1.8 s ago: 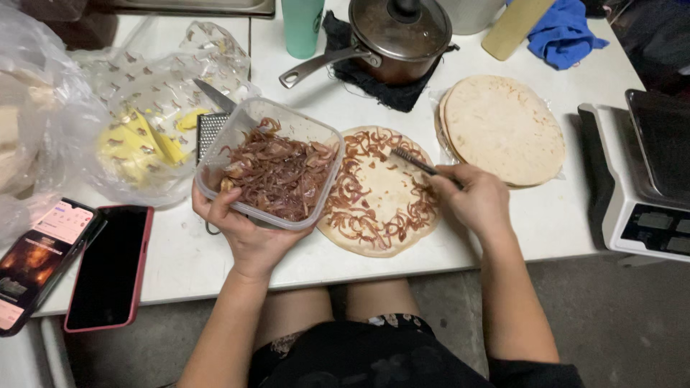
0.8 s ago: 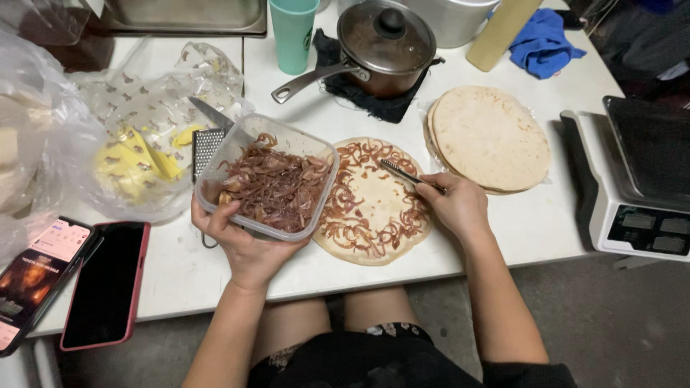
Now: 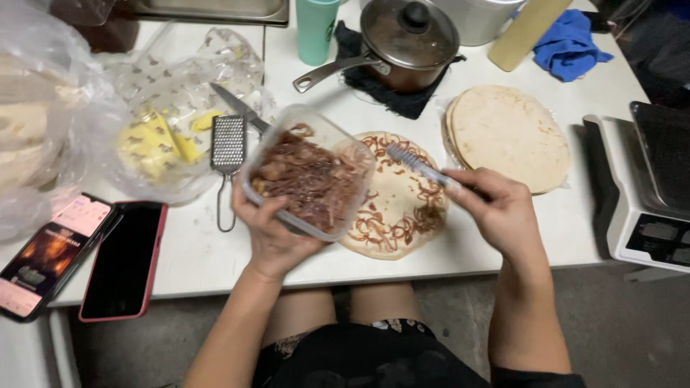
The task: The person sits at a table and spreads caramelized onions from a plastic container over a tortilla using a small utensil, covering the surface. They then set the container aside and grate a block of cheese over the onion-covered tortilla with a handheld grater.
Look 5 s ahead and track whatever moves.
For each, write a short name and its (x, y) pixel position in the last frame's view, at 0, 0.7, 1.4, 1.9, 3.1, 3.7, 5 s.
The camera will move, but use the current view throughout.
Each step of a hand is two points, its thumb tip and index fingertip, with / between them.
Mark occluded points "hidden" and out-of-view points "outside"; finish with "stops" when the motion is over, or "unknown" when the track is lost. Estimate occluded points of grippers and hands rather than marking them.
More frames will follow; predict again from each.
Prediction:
clear plastic container of caramelized onions: (308, 175) (314, 181) (305, 170) (304, 171) (322, 187) (324, 186) (316, 176)
small metal tongs: (431, 172) (388, 197) (450, 178) (438, 177) (377, 212) (366, 211) (453, 191)
left hand: (340, 227)/(279, 200) (343, 232)/(286, 205) (340, 220)/(273, 192) (340, 220)/(271, 192) (346, 238)/(296, 215) (346, 237)/(296, 210) (346, 226)/(284, 196)
right hand: (450, 189)/(447, 174) (405, 211)/(401, 193) (457, 189)/(463, 179) (446, 188)/(452, 179) (389, 227)/(389, 206) (378, 222)/(377, 204) (463, 204)/(467, 196)

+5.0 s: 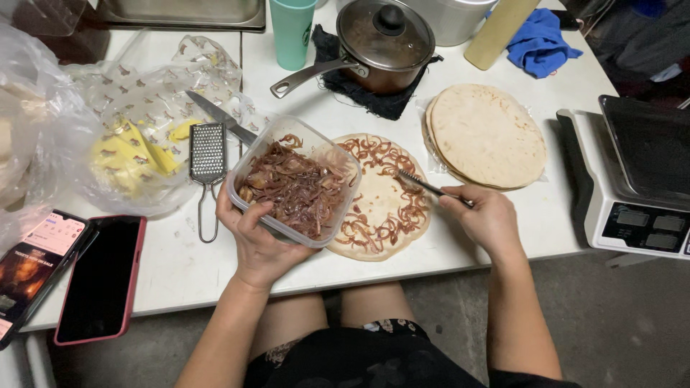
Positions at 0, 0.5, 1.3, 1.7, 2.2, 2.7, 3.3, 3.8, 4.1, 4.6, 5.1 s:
clear plastic container of caramelized onions: (295, 182) (293, 182) (294, 182) (307, 190) (293, 185) (281, 175) stops
small metal tongs: (434, 190) (439, 189) (434, 191) (377, 215) (386, 193) (432, 199) (432, 198) (443, 199) (443, 197) (434, 189) (446, 199)
left hand: (329, 230)/(262, 204) (329, 232)/(261, 204) (329, 231)/(261, 204) (329, 240)/(278, 217) (327, 240)/(265, 208) (321, 224)/(247, 199) (323, 223)/(253, 199) stops
right hand: (444, 202)/(449, 194) (446, 201)/(452, 192) (442, 203)/(448, 193) (391, 231)/(391, 208) (402, 207)/(401, 188) (443, 213)/(448, 201) (441, 208)/(445, 198) (450, 210)/(455, 200) (449, 209)/(454, 200) (441, 201)/(446, 189) (452, 210)/(457, 201)

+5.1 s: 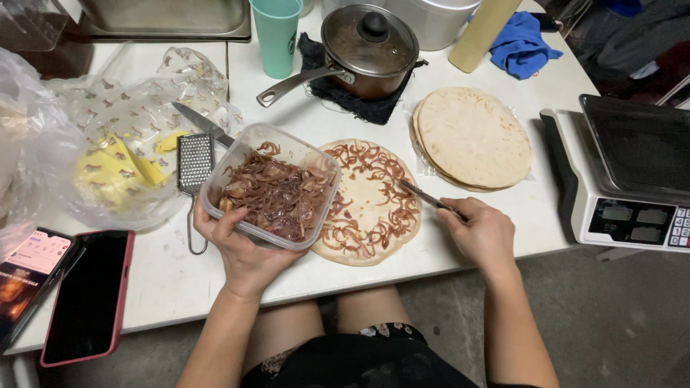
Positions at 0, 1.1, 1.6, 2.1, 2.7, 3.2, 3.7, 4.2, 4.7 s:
small metal tongs: (433, 202) (428, 199) (429, 201) (420, 205) (415, 204) (398, 208) (355, 207) (417, 216) (423, 210)
left hand: (313, 232)/(239, 211) (311, 234)/(235, 214) (308, 235)/(233, 215) (308, 235)/(233, 214) (310, 231)/(234, 214) (314, 249)/(253, 224) (311, 246)/(247, 222) (309, 227)/(231, 211) (311, 230)/(235, 212)
right hand: (440, 213)/(444, 203) (433, 211)/(438, 201) (436, 213)/(441, 204) (428, 219)/(433, 207) (423, 216)/(428, 205) (408, 223)/(409, 202) (373, 220)/(369, 199) (424, 228)/(429, 214) (432, 223)/(436, 207)

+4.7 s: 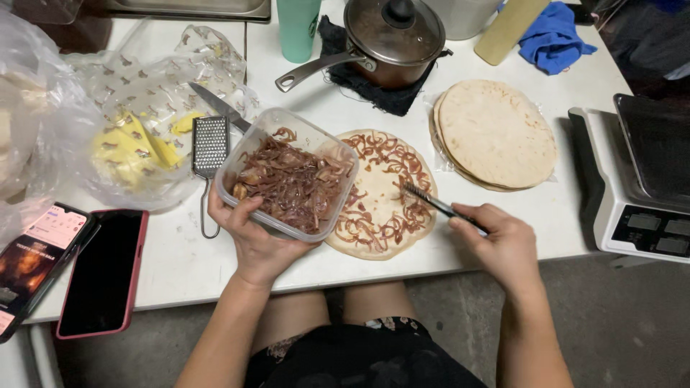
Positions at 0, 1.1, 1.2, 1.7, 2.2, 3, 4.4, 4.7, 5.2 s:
clear plastic container of caramelized onions: (288, 175) (285, 179) (284, 177) (287, 178) (304, 191) (267, 173) (277, 174) stops
small metal tongs: (443, 208) (443, 207) (436, 215) (433, 218) (349, 205) (411, 179) (393, 173) (401, 170) (399, 176)
left hand: (327, 222)/(252, 201) (327, 229)/(251, 203) (324, 227)/(250, 203) (327, 230)/(254, 204) (332, 243)/(270, 219) (316, 219)/(232, 198) (322, 219)/(243, 198) stops
right hand: (453, 222)/(457, 206) (456, 221)/(456, 201) (447, 228)/(448, 212) (442, 230)/(446, 217) (363, 223)/(366, 196) (420, 191)/(421, 178) (400, 185)/(409, 172) (410, 183)/(414, 171) (406, 189)/(412, 177)

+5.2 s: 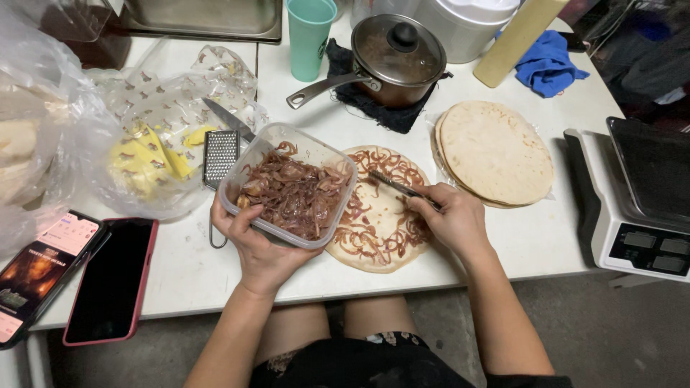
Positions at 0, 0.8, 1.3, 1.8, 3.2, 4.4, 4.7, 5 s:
clear plastic container of caramelized onions: (288, 186) (287, 187) (286, 187) (301, 196) (281, 186) stops
small metal tongs: (404, 190) (401, 193) (402, 196) (396, 201) (403, 196) (400, 213) (399, 215) (409, 206)
left hand: (329, 230)/(256, 208) (327, 231)/(253, 211) (328, 233)/(254, 210) (334, 246)/(271, 223) (325, 231)/(248, 205) (325, 235)/(246, 210) stops
right hand: (411, 203)/(417, 191) (409, 201)/(407, 197) (409, 205)/(414, 197) (408, 215)/(405, 196) (411, 210)/(415, 201) (407, 222)/(412, 212) (407, 225)/(413, 213) (415, 220)/(417, 208)

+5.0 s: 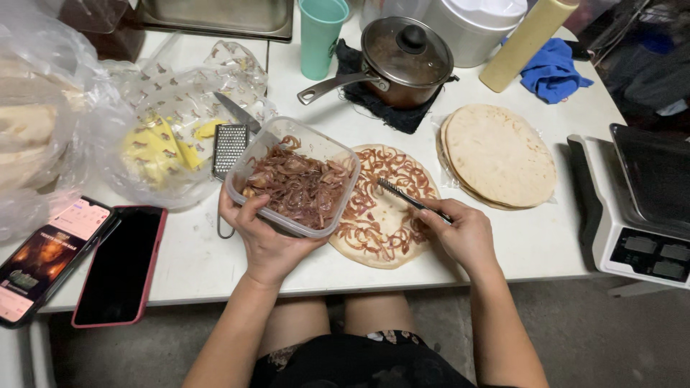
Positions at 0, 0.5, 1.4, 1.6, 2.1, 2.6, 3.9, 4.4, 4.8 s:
clear plastic container of caramelized onions: (293, 178) (317, 190) (303, 178) stops
small metal tongs: (415, 202) (390, 212) (427, 194) (433, 195) (433, 194) (433, 201) (430, 192) (440, 198) (441, 198)
left hand: (334, 226)/(261, 197) (344, 241)/(292, 215) (339, 227)/(274, 198) stops
right hand: (422, 214)/(423, 203) (405, 230)/(403, 208) (435, 206)/(438, 197) (438, 209)/(445, 199) (440, 206)/(444, 198) (439, 216)/(444, 205) (447, 203)/(443, 190) (456, 208)/(453, 195) (453, 210)/(453, 196)

